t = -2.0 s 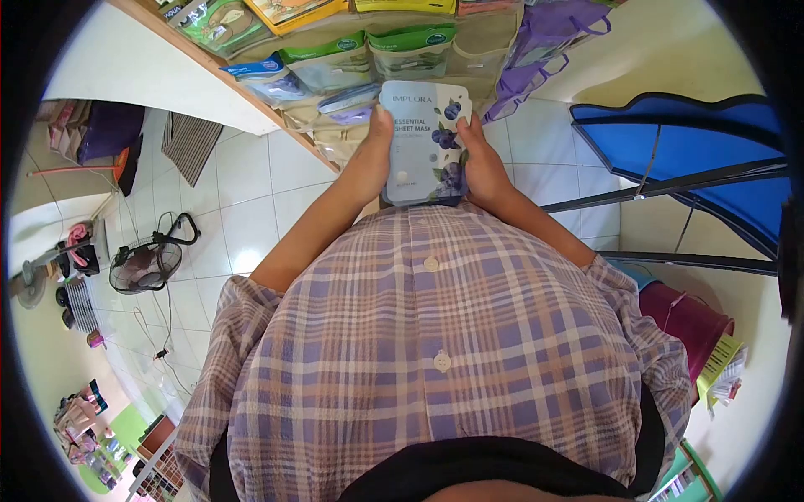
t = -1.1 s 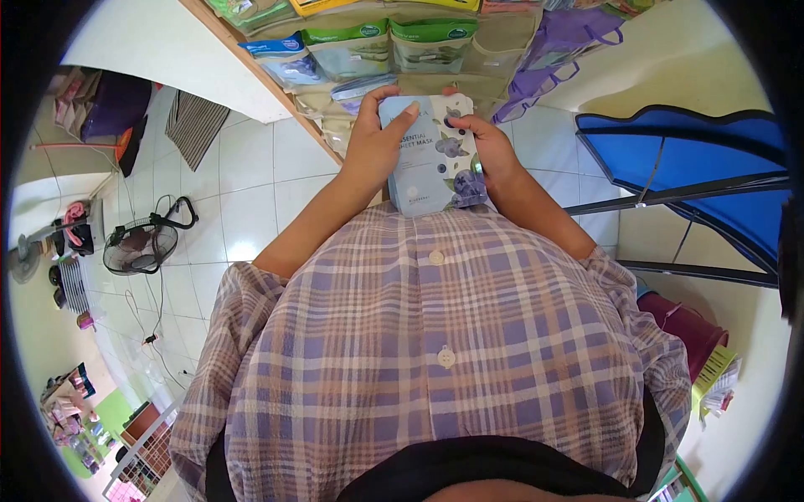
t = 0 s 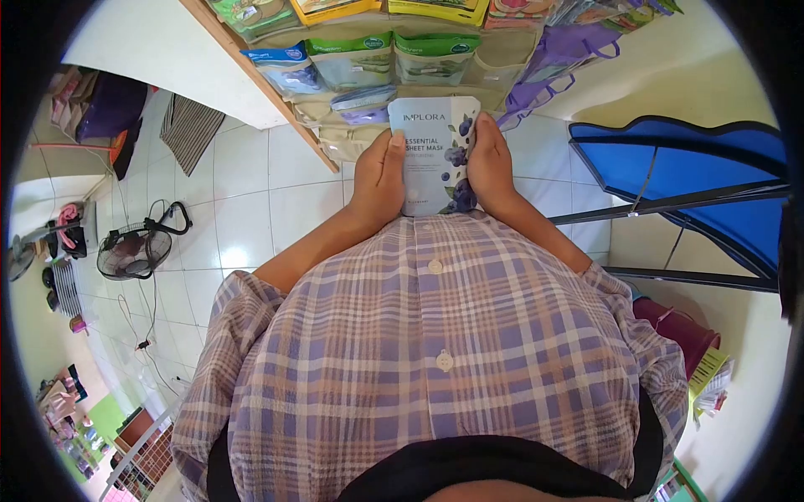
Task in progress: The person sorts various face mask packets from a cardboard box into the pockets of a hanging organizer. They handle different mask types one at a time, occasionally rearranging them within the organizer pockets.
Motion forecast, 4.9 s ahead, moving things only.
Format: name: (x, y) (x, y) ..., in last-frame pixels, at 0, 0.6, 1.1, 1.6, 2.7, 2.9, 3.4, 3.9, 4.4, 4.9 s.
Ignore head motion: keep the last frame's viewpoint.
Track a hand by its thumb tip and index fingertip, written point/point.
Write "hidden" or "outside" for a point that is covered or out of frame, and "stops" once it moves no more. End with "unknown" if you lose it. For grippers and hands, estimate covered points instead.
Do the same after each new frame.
stack of blueberry sheet mask packets: (436, 156) (436, 160) (434, 163) (433, 143) (421, 163) (419, 162) (410, 188) (404, 192) (399, 199) (407, 193)
left hand: (397, 134)/(416, 146) (404, 141)/(402, 156) (400, 142)/(401, 155) (384, 117)/(416, 126) (376, 155)/(413, 131) (378, 163)/(401, 120) (364, 188)/(471, 107) (357, 163)/(439, 125) (353, 166)/(411, 149) (384, 153)/(413, 143)
right hand: (481, 113)/(457, 118) (473, 139)/(465, 154) (467, 147)/(453, 156) (478, 120)/(442, 125) (469, 122)/(419, 140) (463, 121)/(413, 143) (429, 112)/(398, 138) (412, 118)/(387, 149) (400, 142)/(373, 164) (403, 126)/(357, 179)

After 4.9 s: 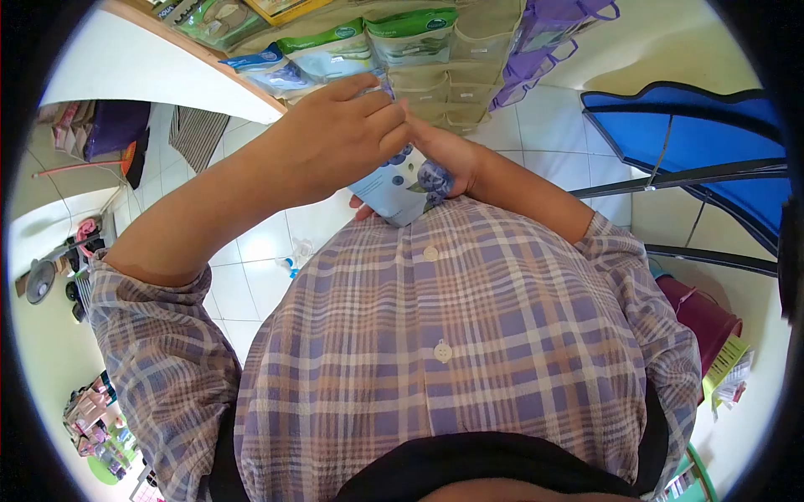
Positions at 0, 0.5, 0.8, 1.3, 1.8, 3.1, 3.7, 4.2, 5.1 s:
stack of blueberry sheet mask packets: (398, 179) (416, 169) (410, 170) (417, 168) (406, 119) (418, 122) (420, 123) (413, 118) (428, 131)
left hand: (370, 142)/(397, 129) (380, 153)/(404, 128) (362, 157)/(395, 133) (377, 166)/(395, 146) (369, 124)/(381, 104) (391, 124)/(409, 109) (390, 121)/(414, 112) (394, 121)/(408, 99) (408, 142)/(421, 119)
right hand: (387, 113)/(348, 170) (423, 117)/(376, 170) (414, 119)/(369, 176) (417, 141)/(391, 171) (434, 146)/(435, 122) (429, 140)/(431, 139) (429, 140)/(428, 137) (434, 137)/(432, 136) (440, 141)/(440, 140)

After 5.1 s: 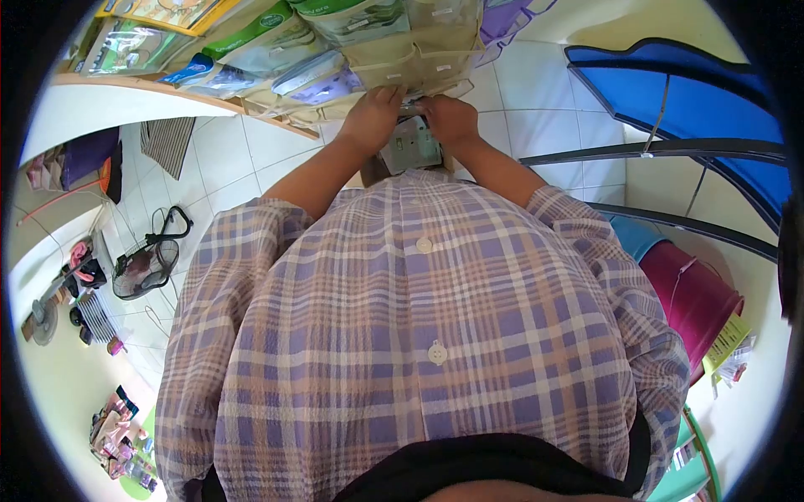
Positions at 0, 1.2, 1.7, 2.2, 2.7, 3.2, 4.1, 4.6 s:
stack of blueberry sheet mask packets: (410, 103) (384, 96) (377, 92) stops
left hand: (389, 115)/(401, 90) (389, 101)/(388, 94) (381, 94)/(382, 90) (387, 128)/(385, 116) (371, 196)/(369, 187) (374, 190)/(378, 181) (332, 120)/(327, 114) (198, 55)/(189, 34)
right hand: (424, 111)/(424, 110) (424, 100)/(433, 95) (420, 87)/(421, 83) (426, 85)/(427, 81) (438, 130)/(439, 120) (460, 182)/(458, 175) (422, 89)/(421, 73) outside

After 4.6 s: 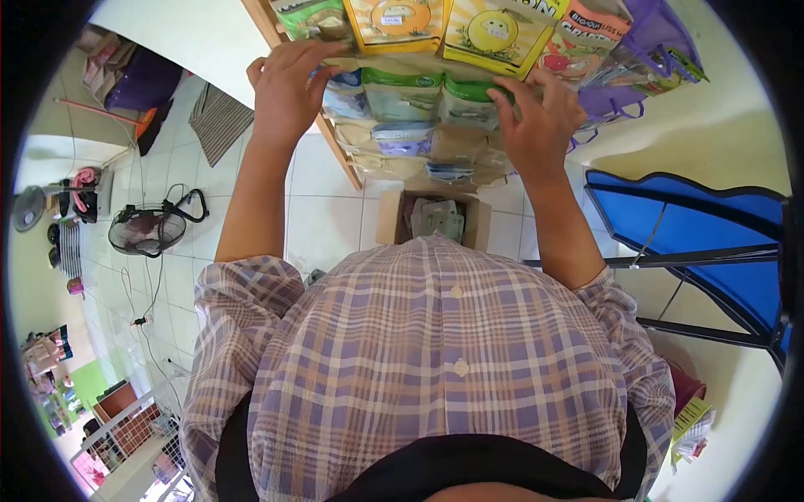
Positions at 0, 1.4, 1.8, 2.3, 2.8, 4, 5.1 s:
blue-topped mask packet: (345, 94) (374, 195) (375, 181) (385, 167) (383, 163) (395, 173) (394, 165)
left hand: (330, 68)/(334, 46) (360, 217)/(363, 209) (356, 180)/(360, 173) (369, 170)/(372, 164) (363, 163)/(365, 161) (375, 179)/(369, 170) (389, 140)/(377, 132)
right hand: (497, 98)/(504, 79) (393, 208)/(390, 196) (408, 187)/(396, 167) (428, 208)/(409, 184) (411, 190)/(416, 168) (411, 182)/(418, 179) (442, 170)/(427, 144)

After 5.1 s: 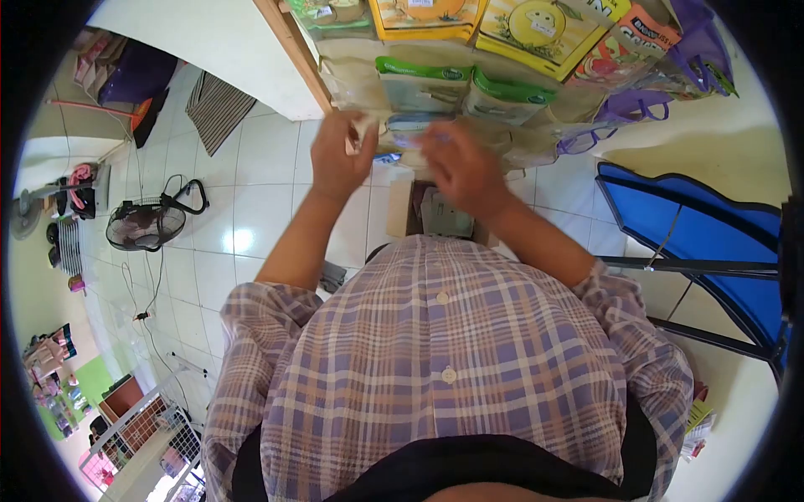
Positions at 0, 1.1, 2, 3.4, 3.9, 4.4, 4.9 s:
green-topped cucumber mask packet: (423, 85) (418, 187) (419, 174) (413, 157) stops
green-topped olive mask packet: (509, 98) (509, 98) (509, 98) (509, 98) (509, 98) (471, 91) (476, 87)
left hand: (375, 127)/(363, 119) (394, 209)/(403, 197) (405, 185)/(408, 175) (398, 156)/(398, 152) (437, 160)/(438, 142) (441, 71)/(444, 63) (450, 52)/(453, 41)
right hand: (431, 158)/(415, 131) (449, 197)/(439, 187) (447, 190)/(441, 183) (433, 161)/(433, 159) (460, 177)/(456, 165) (498, 83)/(498, 68) (525, 70)/(524, 58)

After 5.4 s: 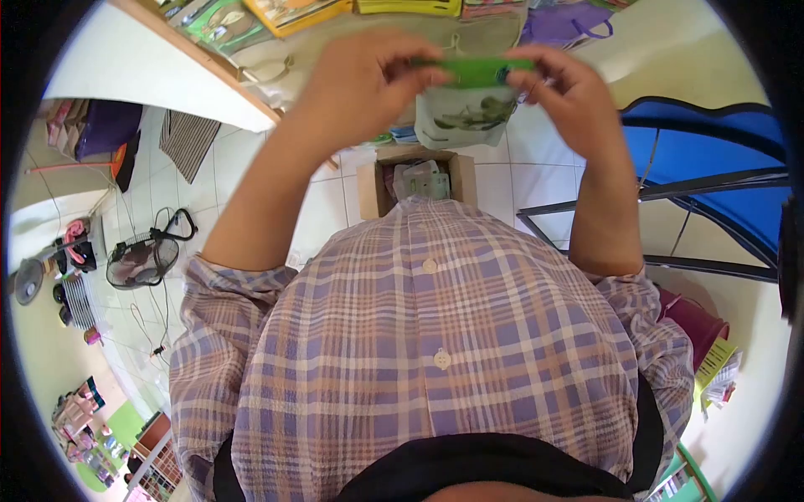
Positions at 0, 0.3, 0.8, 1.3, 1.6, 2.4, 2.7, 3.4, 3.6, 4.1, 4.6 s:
stack of blueberry sheet mask packets: (403, 133) (403, 133) (403, 133) (403, 133) (403, 133) (403, 133) (403, 133) (382, 135) (380, 142) (389, 139) (333, 237)
green-topped olive mask packet: (467, 100) (469, 151) (466, 152) (463, 151) (467, 151) (456, 137) (448, 137) (463, 130) (463, 130) hidden hidden
left hand: (432, 83)/(430, 60) (446, 156)/(449, 149) (442, 175)/(451, 170) (434, 165)/(445, 159) (444, 168)/(452, 165) (434, 143)/(435, 131) (428, 157)/(432, 145) (381, 143)/(381, 135) (376, 147)/(378, 146) (384, 141)/(389, 139) (371, 123)/(381, 121)
right hand: (512, 81)/(506, 61) (490, 159)/(485, 144) (486, 149)/(480, 146) (482, 151)/(476, 145) (485, 149)/(480, 142) (471, 134)/(475, 127) (464, 143)/(464, 138) (422, 137)/(421, 131) (424, 140)/(423, 137) (441, 137)/(437, 131) (444, 106)/(429, 114)

